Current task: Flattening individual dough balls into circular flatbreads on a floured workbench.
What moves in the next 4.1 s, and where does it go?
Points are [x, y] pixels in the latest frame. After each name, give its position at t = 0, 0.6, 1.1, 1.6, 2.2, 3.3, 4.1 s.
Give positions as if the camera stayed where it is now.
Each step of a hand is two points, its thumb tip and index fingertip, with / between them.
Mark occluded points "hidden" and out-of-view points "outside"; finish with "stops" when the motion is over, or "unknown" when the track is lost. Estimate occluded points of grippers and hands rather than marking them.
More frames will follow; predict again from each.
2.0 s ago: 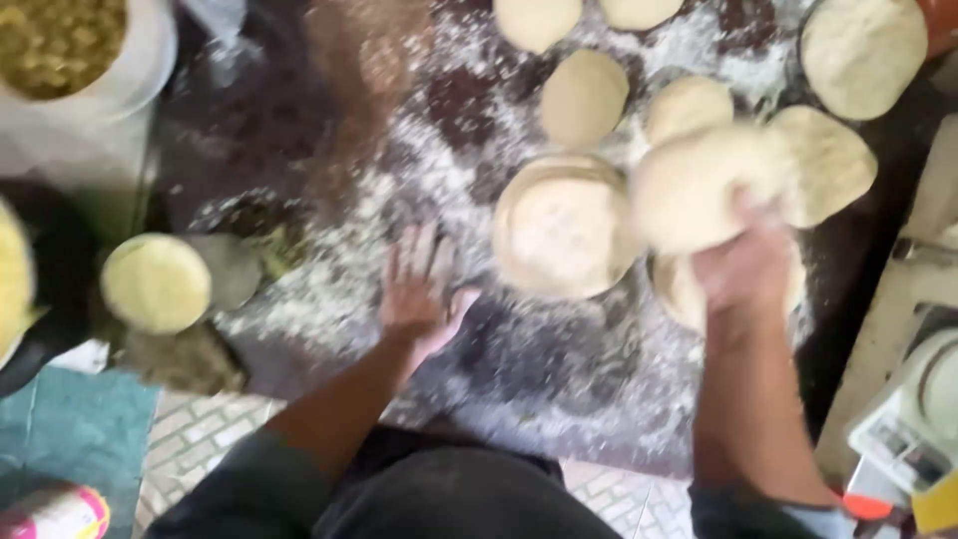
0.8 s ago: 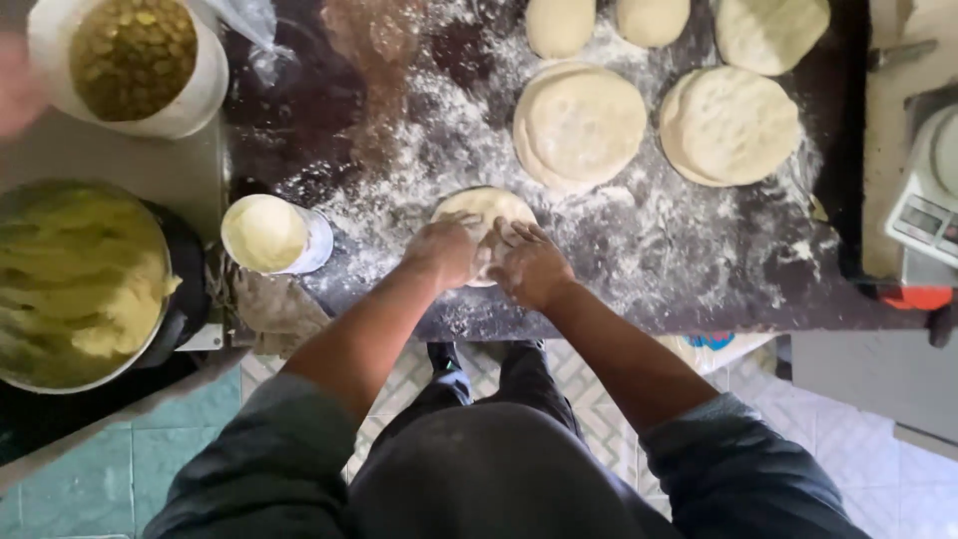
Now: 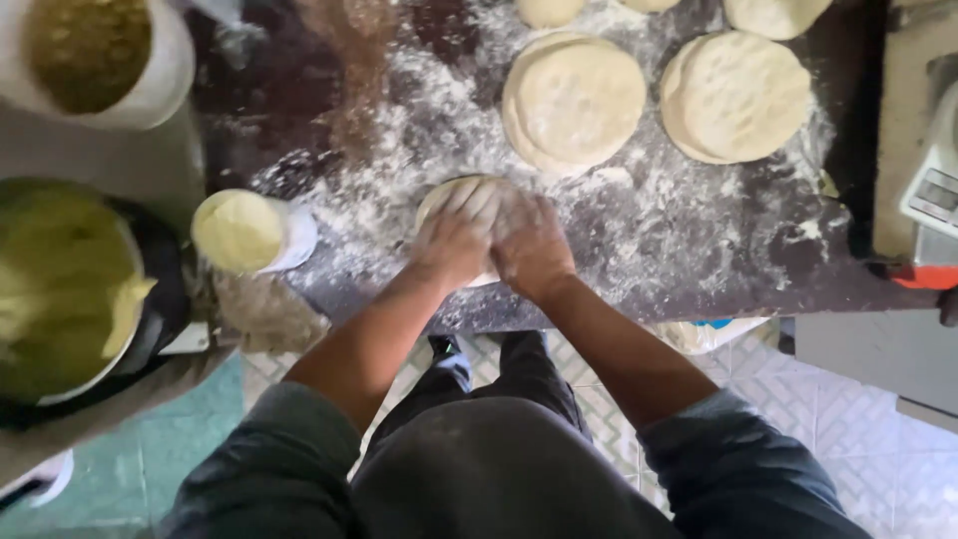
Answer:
pale dough piece: [473, 228] [471, 223] [474, 225] [489, 249] [652, 93] outside outside
pale dough piece: [650, 4] [650, 4] [650, 4] [650, 4] [650, 4] outside [439, 227]
left hand: [456, 244]/[478, 208] [474, 269]/[484, 229] [473, 306]/[485, 272] [475, 245]/[458, 241] [495, 162]/[475, 133] [509, 168]/[473, 121] [466, 258]/[462, 222]
right hand: [487, 261]/[489, 221] [487, 269]/[488, 215] [493, 287]/[489, 241] [526, 239]/[524, 237] outside outside [463, 252]/[464, 222]

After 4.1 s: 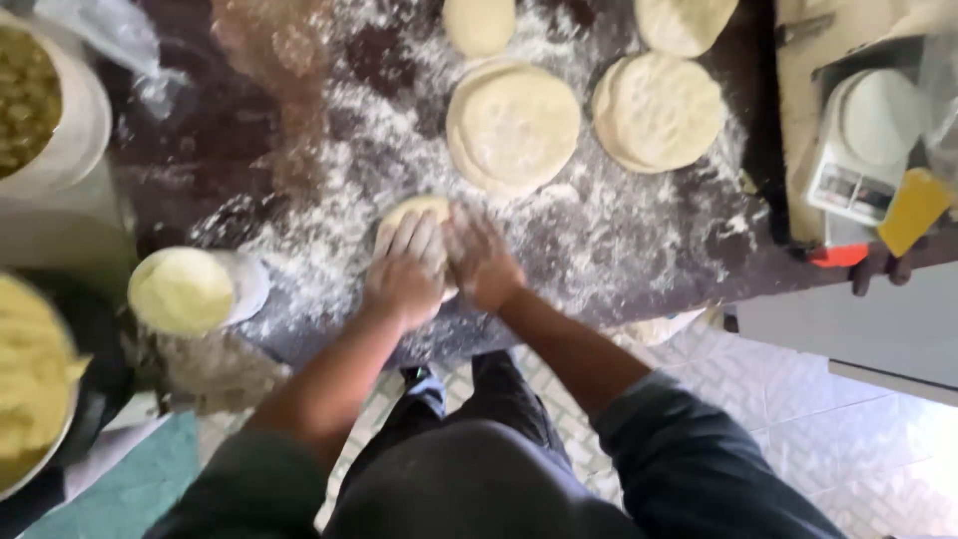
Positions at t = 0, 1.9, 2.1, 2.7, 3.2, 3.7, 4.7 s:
pale dough piece: [422, 246] [444, 239] [453, 237] [447, 271] [607, 64] [648, 5] [648, 5]
pale dough piece: outside outside outside outside outside outside [488, 236]
left hand: [451, 274]/[444, 239] [416, 294]/[412, 271] [422, 319]/[437, 291] [431, 272]/[412, 270] [605, 45]/[575, 34] [470, 219]/[434, 192] [462, 215]/[475, 207]
right hand: [448, 268]/[447, 238] [476, 288]/[463, 254] [474, 301]/[462, 268] [491, 272]/[499, 262] [690, 12]/[701, 2] outside [498, 212]/[500, 184]

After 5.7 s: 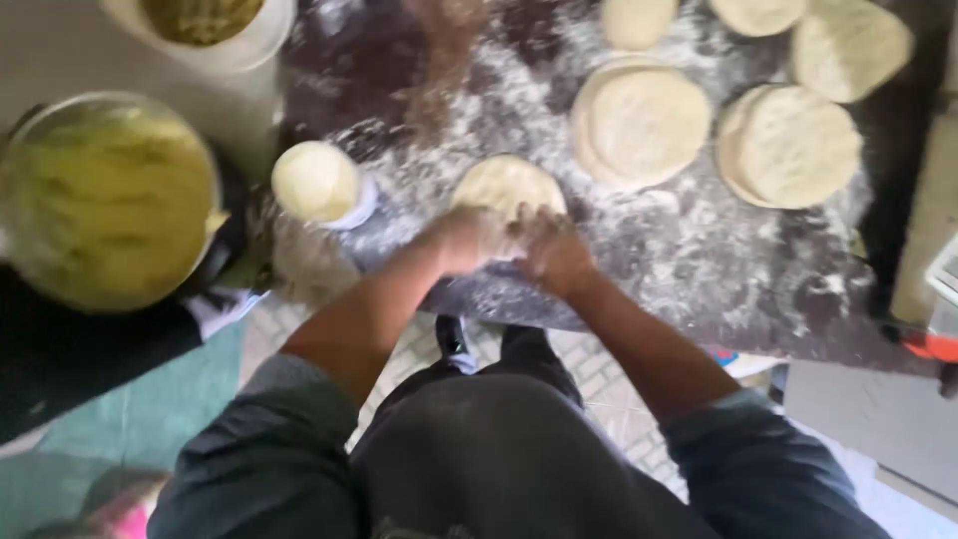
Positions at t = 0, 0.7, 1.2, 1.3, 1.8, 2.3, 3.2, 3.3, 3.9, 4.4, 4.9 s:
pale dough piece: [507, 202] [509, 223] [519, 203] [520, 192] [517, 218] [510, 205] [516, 228] [547, 198] outside stops
pale dough piece: [639, 19] [639, 19] [639, 19] [639, 19] [639, 19] [639, 19] [639, 19] [639, 19] [661, 3] [640, 25] [538, 196]
left hand: [511, 247]/[502, 228] [386, 208]/[399, 199] [490, 205]/[484, 192] [485, 218]/[487, 205] [509, 211]/[500, 211] [484, 230]/[491, 207] [509, 217]/[493, 217] [545, 177]/[527, 179] [517, 166]/[506, 127] [503, 223]/[490, 164] [527, 184]/[511, 175]
right hand: [521, 262]/[514, 233] [541, 221]/[551, 222] [548, 203]/[555, 190] [558, 210]/[560, 210] [530, 233]/[532, 192] [537, 246]/[524, 204] [540, 217]/[552, 205] [592, 180]/[606, 165] outside [628, 21]/outside [544, 203]/[547, 181]

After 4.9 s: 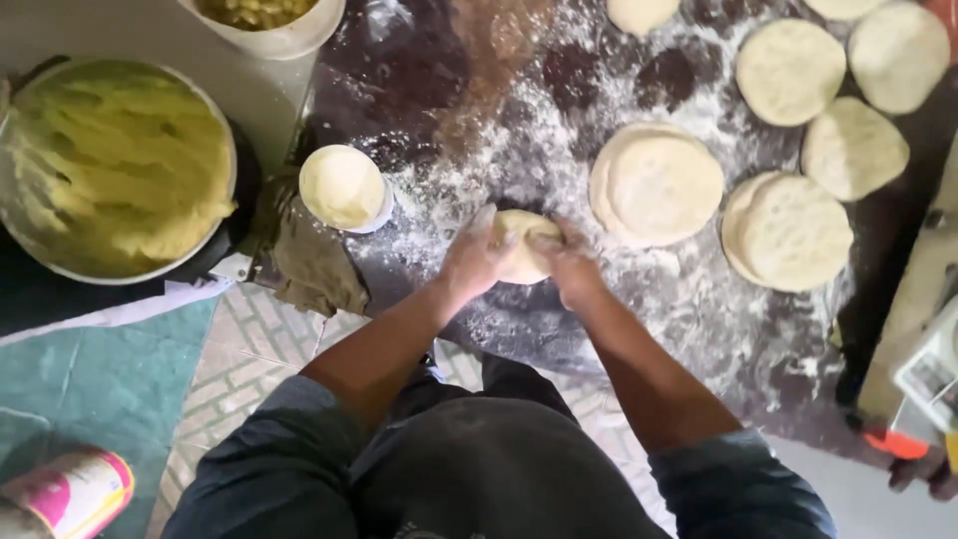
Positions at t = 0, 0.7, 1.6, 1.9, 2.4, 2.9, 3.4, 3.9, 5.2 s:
pale dough piece: [522, 246] [499, 249] [497, 254] [481, 265] [486, 259] [492, 252] [521, 269] [766, 284] [697, 61]
pale dough piece: [642, 10] [642, 10] [642, 10] [642, 10] [642, 10] [642, 10] [642, 10] [642, 10] [501, 250]
left hand: [513, 232]/[500, 219] [492, 277]/[490, 253] [468, 298]/[452, 284] [486, 279]/[493, 245] [495, 275]/[509, 245] [471, 280]/[467, 264] [549, 275]/[534, 264] [656, 37]/[646, 46] [491, 236]/[484, 215]
right hand: [527, 251]/[533, 231] [501, 285]/[502, 262] [492, 315]/[492, 282] [490, 288]/[505, 270] [492, 294]/[506, 260] [510, 298]/[511, 278] [565, 282]/[562, 263] [752, 160]/[734, 137] [689, 109]/[690, 97]

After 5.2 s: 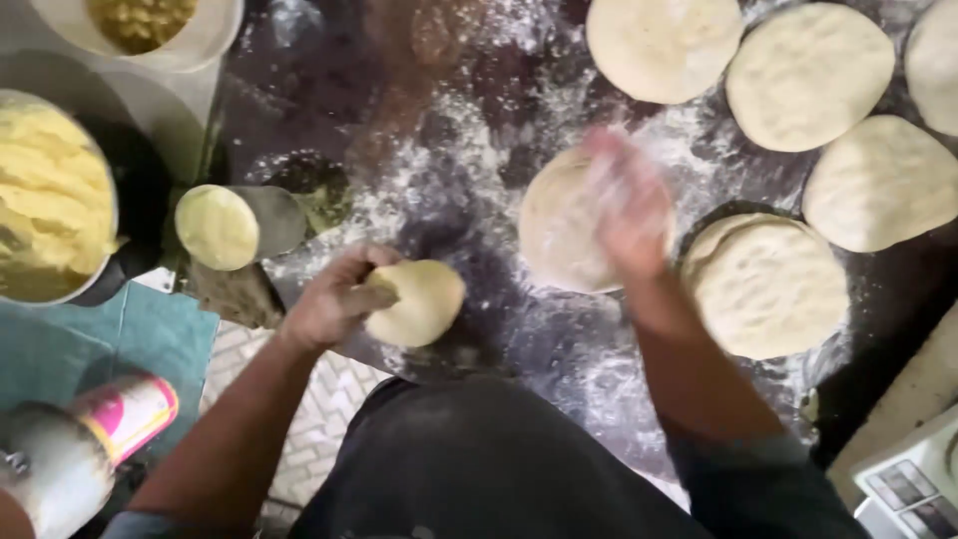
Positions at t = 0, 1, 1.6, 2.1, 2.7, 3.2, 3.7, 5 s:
pale dough piece: [413, 302] [470, 281] [437, 287] [448, 284] [447, 287] [443, 283] [444, 286] [437, 300]
left hand: [392, 292]/[393, 265] [301, 246]/[300, 250] [414, 306]/[419, 278] [427, 266]/[429, 230] [427, 305]/[433, 272] [419, 353]/[422, 314] [410, 269]/[394, 269] [413, 320]/[424, 301]
right hand: [606, 150]/[607, 135] [468, 303]/[488, 286] [423, 300]/[442, 269] [459, 277]/[479, 259] [468, 331]/[453, 287] [441, 348]/[444, 309] [463, 313]/[462, 266] [444, 348]/[445, 308]

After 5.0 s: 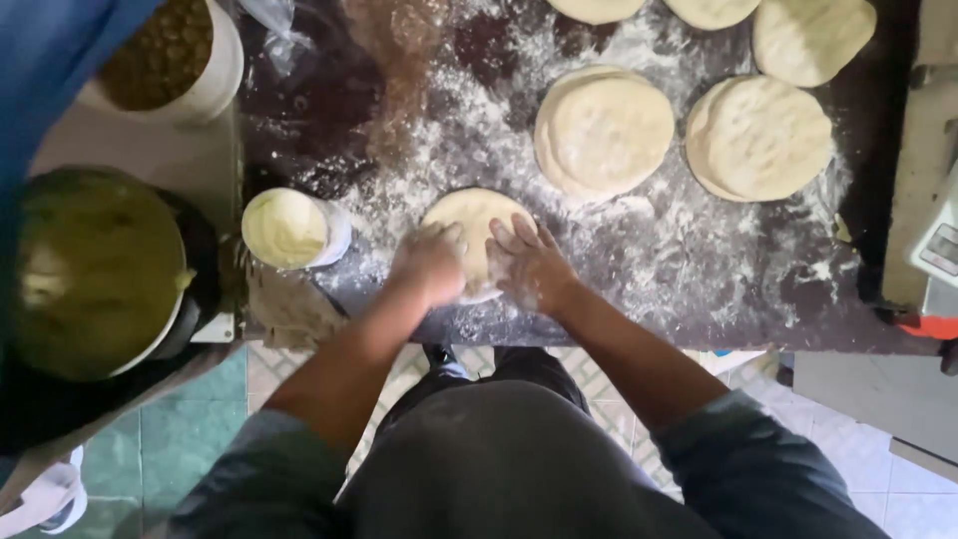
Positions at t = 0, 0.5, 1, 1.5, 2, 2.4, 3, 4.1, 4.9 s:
pale dough piece: [476, 243] [485, 241] [484, 247] [484, 247] [484, 247] [469, 247] [517, 182] [517, 14] [538, 23]
stack of flat dough rounds: [603, 132] [603, 132] [603, 132] [603, 132] [603, 132] [603, 132] [603, 132] [603, 132] [631, 148]
left hand: [462, 264]/[464, 246] [479, 270]/[492, 240] [305, 224]/[310, 220] [427, 110]/[426, 105] [479, 92]/[466, 92] [433, 237]/[423, 242] [491, 158]/[482, 153] [535, 68]/[516, 63] [638, 121]/[601, 127]
right hand: [496, 284]/[486, 248] [518, 280]/[516, 261] [533, 298]/[543, 236] [536, 297]/[541, 243] [532, 299]/[535, 236] [486, 253]/[517, 223] [541, 176]/[549, 135] [644, 250]/[661, 226] [675, 133]/[681, 142]

